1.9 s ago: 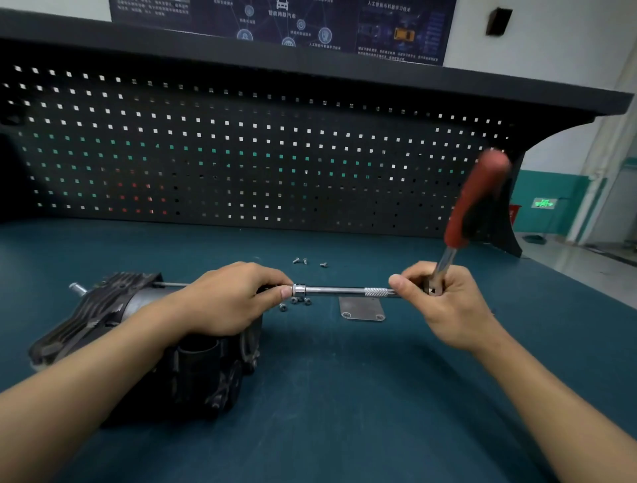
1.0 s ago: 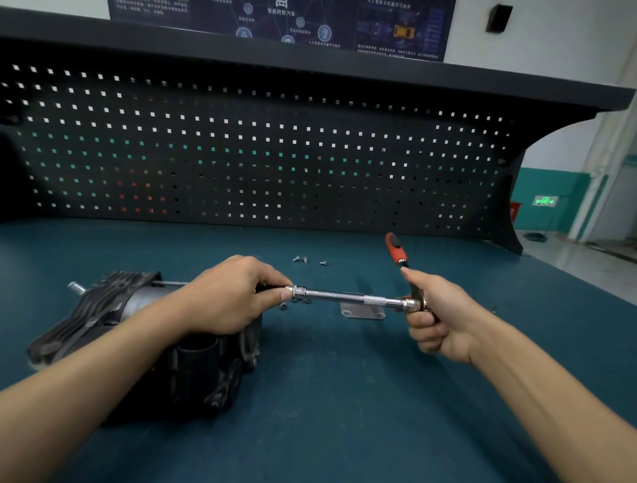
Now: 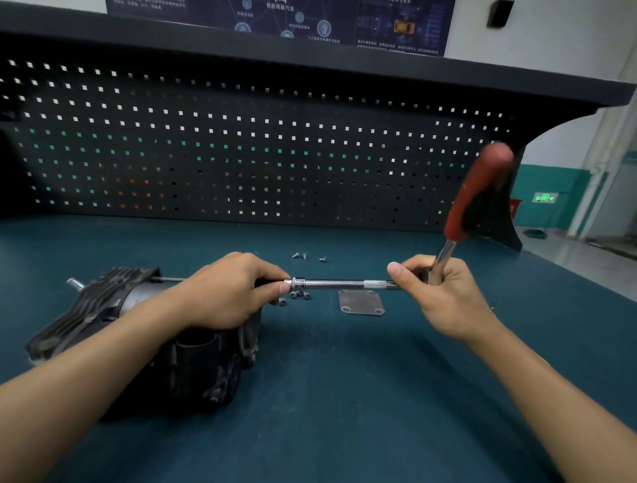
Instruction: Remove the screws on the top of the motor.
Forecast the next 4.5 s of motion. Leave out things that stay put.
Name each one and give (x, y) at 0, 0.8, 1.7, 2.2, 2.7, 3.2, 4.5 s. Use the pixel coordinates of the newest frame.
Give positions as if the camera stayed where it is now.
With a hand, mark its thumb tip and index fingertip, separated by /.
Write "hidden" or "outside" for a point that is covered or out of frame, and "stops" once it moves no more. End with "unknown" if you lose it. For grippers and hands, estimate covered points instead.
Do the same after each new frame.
red-handled ratchet wrench with extension bar: (435, 277) (414, 294) (437, 281) (416, 299) (426, 280) (431, 285) (432, 277)
left hand: (292, 284)/(278, 303) (292, 285)/(287, 303) (293, 283)/(292, 294) (292, 286)/(297, 292) (292, 285)/(296, 292) (293, 280)/(291, 296) (294, 285)/(290, 295)
right hand: (391, 262)/(394, 287) (398, 255)/(400, 286) (396, 264)/(399, 295) (395, 270)/(396, 308) (379, 275)/(400, 298) (380, 279)/(392, 289) (385, 268)/(398, 295)

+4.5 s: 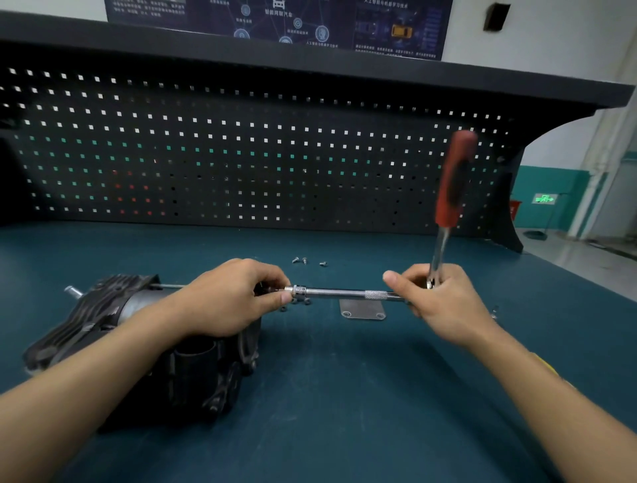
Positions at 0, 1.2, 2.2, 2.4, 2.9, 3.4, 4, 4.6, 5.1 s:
red-handled ratchet wrench with extension bar: (433, 282) (416, 302) (419, 297) (419, 300) (416, 299) (433, 283) (418, 301) (419, 289) (436, 281)
right hand: (386, 272)/(399, 300) (387, 275)/(406, 299) (405, 254)/(414, 295) (403, 264)/(418, 300) (398, 259)/(396, 290) (390, 272)/(395, 290) (402, 270)/(390, 315) (393, 256)/(401, 281) (390, 269)/(398, 295)

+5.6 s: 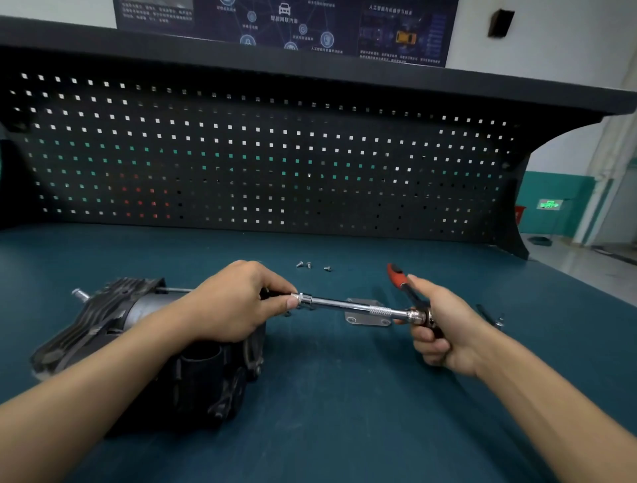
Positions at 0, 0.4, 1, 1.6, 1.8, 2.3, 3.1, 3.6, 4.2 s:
red-handled ratchet wrench with extension bar: (421, 315) (419, 312) (443, 290) (421, 316) (420, 318) (440, 295) (421, 319) (439, 292) (440, 291)
right hand: (403, 272)/(404, 313) (399, 270)/(402, 306) (405, 267)/(407, 304) (397, 280)/(396, 325) (394, 286)/(393, 326) (383, 290)/(398, 297) (394, 285)/(418, 323) (395, 275)/(415, 307) (400, 265)/(403, 308)

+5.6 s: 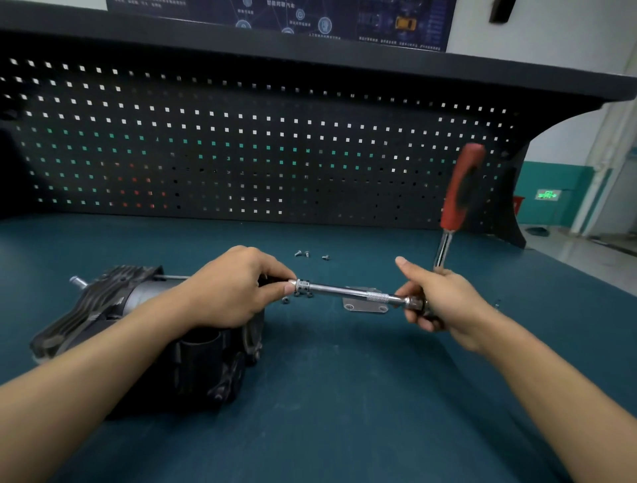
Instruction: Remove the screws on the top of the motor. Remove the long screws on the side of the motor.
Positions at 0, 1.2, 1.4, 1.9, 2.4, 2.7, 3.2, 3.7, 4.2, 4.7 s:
red-handled ratchet wrench with extension bar: (421, 303) (433, 276) (437, 280) (423, 295) (438, 271) (436, 279) (443, 272) (442, 289) (403, 325) (413, 329)
left hand: (295, 284)/(299, 289) (296, 280)/(294, 292) (297, 283)/(299, 290) (294, 284)/(302, 287) (295, 288)/(296, 287) (281, 286)/(295, 282) (278, 282)/(293, 283) (284, 287)/(300, 277) (291, 308)/(301, 291) (270, 299)/(301, 296)
right hand: (394, 256)/(397, 298) (387, 268)/(389, 277) (384, 280)/(394, 305) (395, 267)/(396, 301) (392, 273)/(403, 284) (393, 277)/(391, 278) (407, 252)/(404, 280) (421, 248)/(425, 288) (385, 295)/(391, 320) (390, 296)/(399, 325)

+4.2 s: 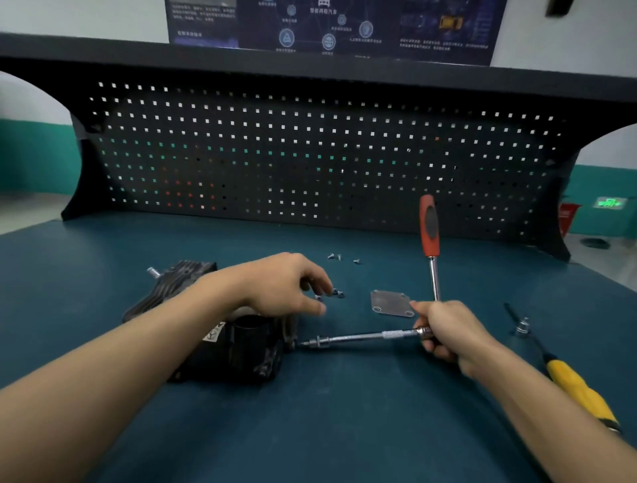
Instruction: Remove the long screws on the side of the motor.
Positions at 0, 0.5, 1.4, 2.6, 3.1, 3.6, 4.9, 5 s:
red-handled ratchet wrench with extension bar: (427, 330) (437, 334) (435, 329) (463, 320) (462, 320) (459, 321) (448, 317) (448, 318)
black and grey compressor motor: (212, 324) (220, 323) (219, 321) (200, 348) (211, 323) (218, 302) (215, 315) (215, 315)
left hand: (324, 306)/(333, 291) (305, 296)/(333, 296) (250, 399)/(259, 301) (254, 315)/(304, 265) (267, 312)/(299, 263) (284, 281)/(273, 270) (318, 267)/(329, 280) (318, 269)/(329, 281)
right hand: (412, 300)/(416, 324) (417, 301)/(424, 329) (419, 299)/(426, 323) (446, 288)/(455, 315) (447, 288)/(456, 316) (443, 288)/(453, 319) (434, 283)/(438, 312) (435, 284)/(439, 312)

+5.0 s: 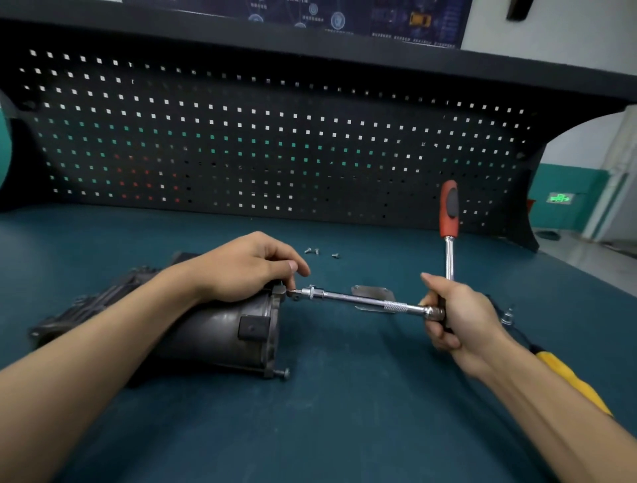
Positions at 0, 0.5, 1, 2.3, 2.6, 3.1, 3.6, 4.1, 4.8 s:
red-handled ratchet wrench with extension bar: (437, 313) (439, 310) (434, 316) (436, 312) (438, 311) (458, 291) (438, 306) (433, 310) (457, 292)
left hand: (297, 264)/(309, 277) (304, 272)/(311, 283) (312, 260)/(305, 297) (325, 290)/(309, 315) (332, 292)/(307, 313) (323, 291)/(310, 308) (324, 297)/(304, 315) (324, 296)/(302, 312) (326, 287)/(310, 310)
right hand: (421, 277)/(428, 307) (421, 276)/(428, 306) (415, 285)/(426, 310) (418, 266)/(418, 311) (411, 273)/(427, 305) (408, 288)/(415, 294) (438, 245)/(410, 295) (418, 259)/(413, 303) (406, 292)/(413, 297)

